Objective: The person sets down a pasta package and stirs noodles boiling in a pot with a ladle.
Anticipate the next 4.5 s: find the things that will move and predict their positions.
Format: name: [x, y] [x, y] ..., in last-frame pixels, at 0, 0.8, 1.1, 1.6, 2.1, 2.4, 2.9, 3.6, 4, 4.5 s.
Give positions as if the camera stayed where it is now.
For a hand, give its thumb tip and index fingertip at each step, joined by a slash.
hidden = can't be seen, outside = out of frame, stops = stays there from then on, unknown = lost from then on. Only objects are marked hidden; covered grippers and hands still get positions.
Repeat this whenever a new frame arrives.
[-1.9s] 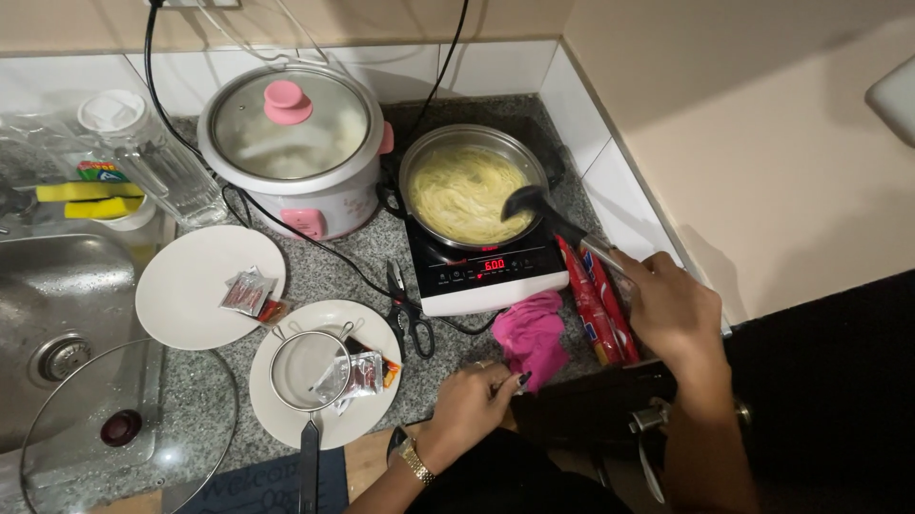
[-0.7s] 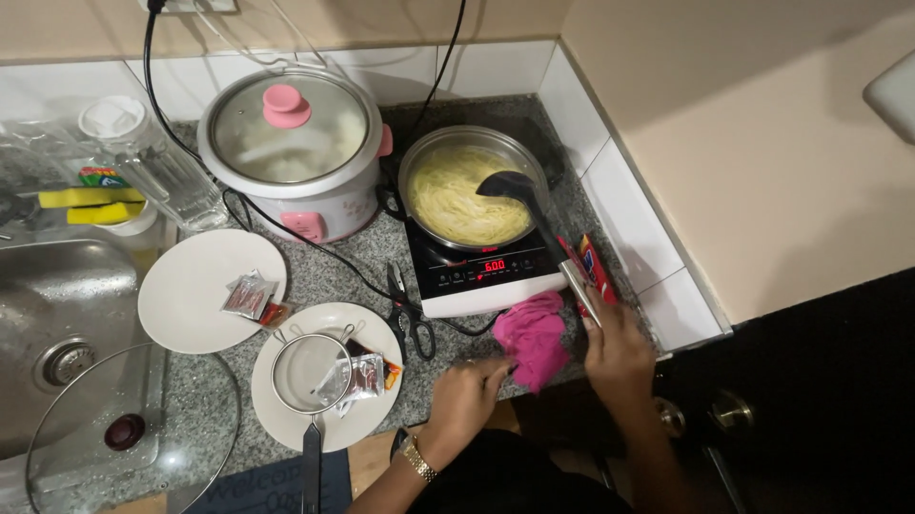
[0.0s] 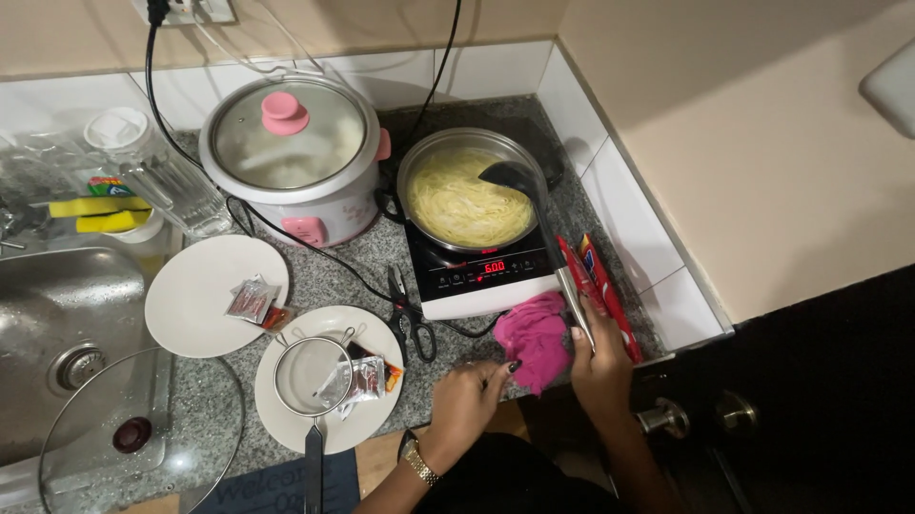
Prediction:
black ladle with steel handle: [550, 237] [553, 260] [544, 259] [534, 246] [543, 237] [562, 228] [559, 232] [567, 231] stops
left hand: [510, 370]/[503, 383] [504, 373]/[493, 385] [507, 373]/[492, 391] [503, 373]/[490, 385] [501, 372]/[494, 376] [506, 370]/[499, 386] [504, 381]/[510, 364] [507, 382]/[520, 355] [512, 388]/[518, 351] [516, 384]/[507, 396]
right hand: [578, 328]/[587, 299] [605, 324]/[603, 291] [595, 319]/[589, 286] [576, 310]/[577, 276] [593, 315]/[594, 281] [604, 319]/[610, 286] [601, 324]/[606, 294] stops

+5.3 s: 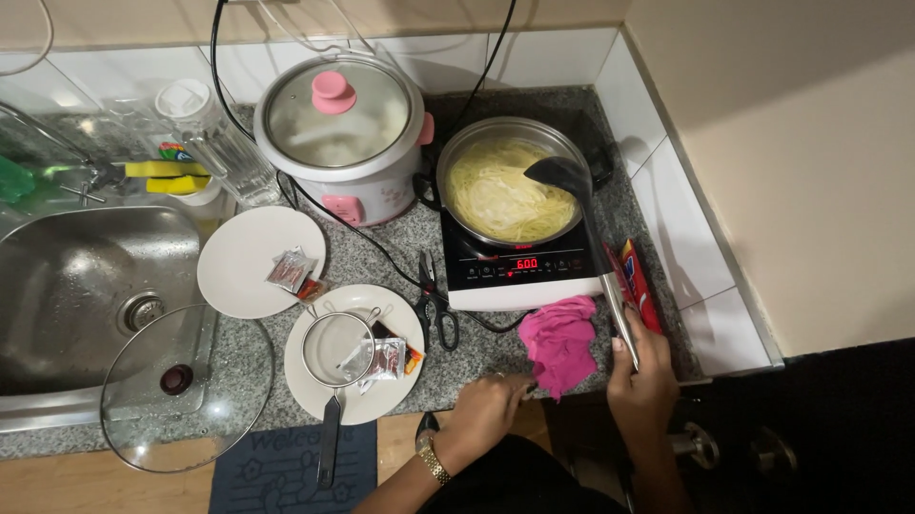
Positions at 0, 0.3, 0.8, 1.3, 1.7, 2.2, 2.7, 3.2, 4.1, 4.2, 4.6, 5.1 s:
black ladle with steel handle: [593, 236] [588, 233] [600, 229] [589, 223] [593, 229] [580, 231] [519, 262] [516, 263] [492, 273] [494, 272] [516, 265] [587, 226]
left hand: [528, 390]/[524, 398] [533, 395]/[529, 398] [535, 380]/[534, 377] [522, 373]/[516, 374] [524, 386]/[522, 386] [510, 367]/[506, 377] [511, 371]/[508, 374] [500, 361]/[499, 373] [492, 361]/[489, 378] [494, 359]/[496, 377] [506, 366]/[507, 358] [506, 368]/[503, 384]
right hand: [619, 341]/[630, 309] [617, 338]/[627, 309] [620, 336]/[635, 307] [609, 335]/[622, 307] [600, 332]/[599, 307] [575, 343]/[577, 320] [537, 369]/[536, 336] [535, 367]/[534, 337] [529, 376]/[527, 344] [530, 376]/[528, 343] [540, 368]/[540, 335] [585, 333]/[602, 303]

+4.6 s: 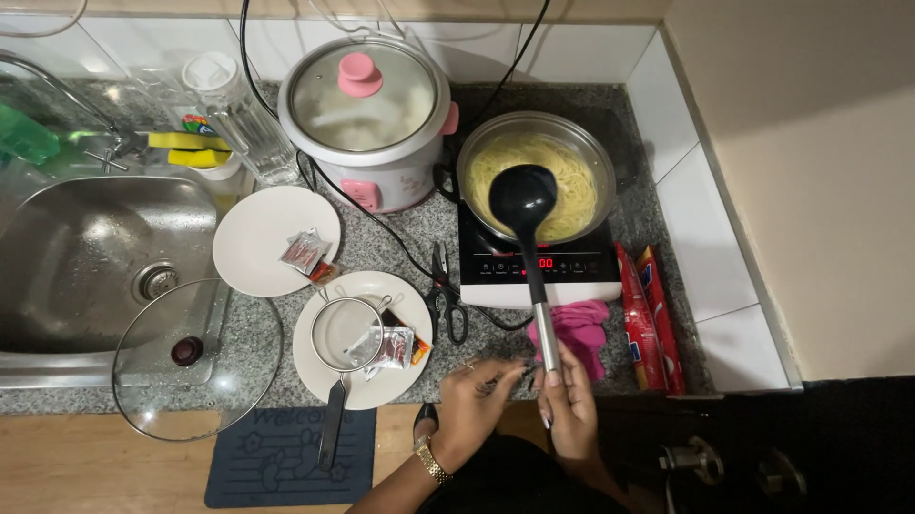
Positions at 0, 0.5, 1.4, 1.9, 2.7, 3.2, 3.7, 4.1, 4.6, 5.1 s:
black ladle with steel handle: [533, 267] [610, 233] [588, 219] [578, 210] [554, 217] [551, 218] [557, 215] [568, 212] [585, 215] [572, 215]
left hand: [517, 369]/[518, 361] [517, 372]/[512, 386] [523, 372]/[509, 390] [522, 382]/[526, 365] [528, 383]/[523, 383] [530, 389]/[527, 389] [533, 392]/[527, 393] [532, 391]/[523, 392] [537, 393]/[532, 390] [536, 387]/[532, 384]
right hand: [550, 373]/[552, 340] [600, 342]/[619, 312] [600, 305]/[613, 267] [599, 292]/[608, 258] [576, 286]/[584, 257] [577, 279]/[586, 255] [612, 256]/[606, 245] [597, 265]/[599, 252] [578, 298]/[582, 284] [564, 297]/[566, 280]

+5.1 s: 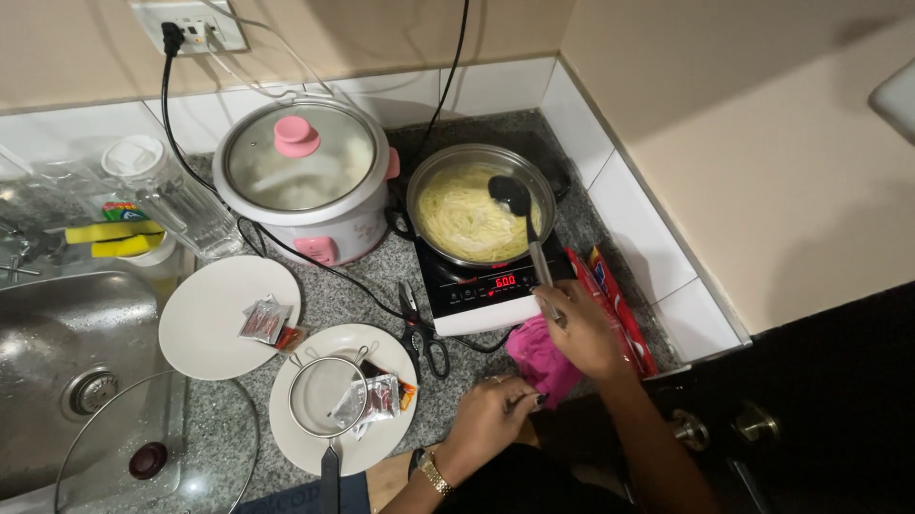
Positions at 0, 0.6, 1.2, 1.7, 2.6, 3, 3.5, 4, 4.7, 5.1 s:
black ladle with steel handle: [530, 230] [522, 221] [537, 224] [547, 246] [521, 270] [528, 253] [509, 271] [509, 254] [492, 252] [520, 240]
right hand: [540, 307]/[539, 290] [540, 313]/[528, 294] [553, 308]/[537, 285] [557, 314]/[559, 293] [557, 334]/[556, 319] [554, 340]/[554, 321] [548, 353]/[545, 336] [541, 333]/[533, 311] [527, 330]/[518, 310] [549, 324]/[542, 301]

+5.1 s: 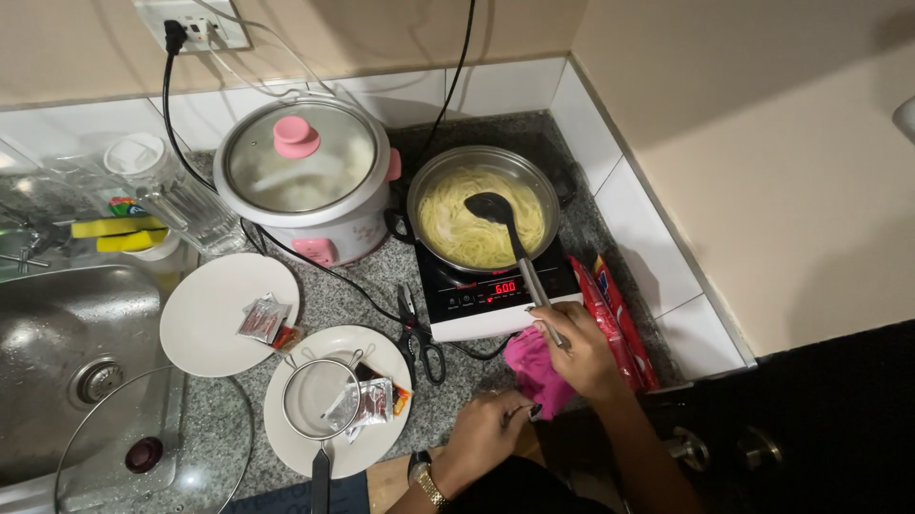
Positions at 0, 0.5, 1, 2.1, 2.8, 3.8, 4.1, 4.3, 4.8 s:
black ladle with steel handle: [516, 246] [528, 230] [531, 230] [503, 248] [497, 266] [580, 241] [580, 240] [572, 244] [563, 252]
left hand: [528, 412]/[531, 406] [528, 414]/[530, 406] [523, 410]/[530, 401] [521, 404]/[519, 367] [518, 404]/[519, 369] [529, 409]/[530, 374] [533, 409]/[535, 375] [536, 410]/[538, 374] [544, 411]/[543, 377]
right hand: [545, 333]/[537, 309] [545, 311]/[541, 290] [548, 308]/[541, 289] [552, 336]/[521, 316] [557, 351]/[526, 336] [600, 349]/[602, 330] [597, 354]/[598, 337] [591, 358]/[593, 342] [593, 363]/[585, 347]

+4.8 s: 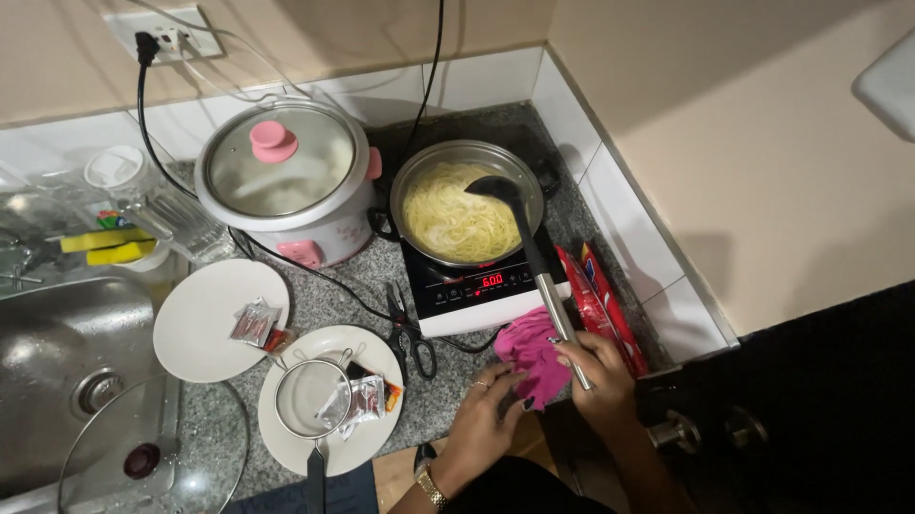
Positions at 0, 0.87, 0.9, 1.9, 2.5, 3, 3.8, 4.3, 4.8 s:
black ladle with steel handle: [532, 248] [397, 324] [395, 328] [366, 356] [363, 353] [369, 347] stops
left hand: [521, 407]/[520, 374] [485, 414]/[466, 384] [483, 415]/[462, 386] [434, 480]/[410, 434] [426, 503]/[418, 460] [446, 470]/[451, 485] [491, 487]/[500, 490] [532, 498]/[541, 503] outside
right hand: [568, 358]/[560, 342] [503, 349]/[483, 339] [497, 351]/[478, 340] [460, 386]/[450, 377] [470, 398]/[472, 376] [437, 494]/[436, 490] outside outside outside

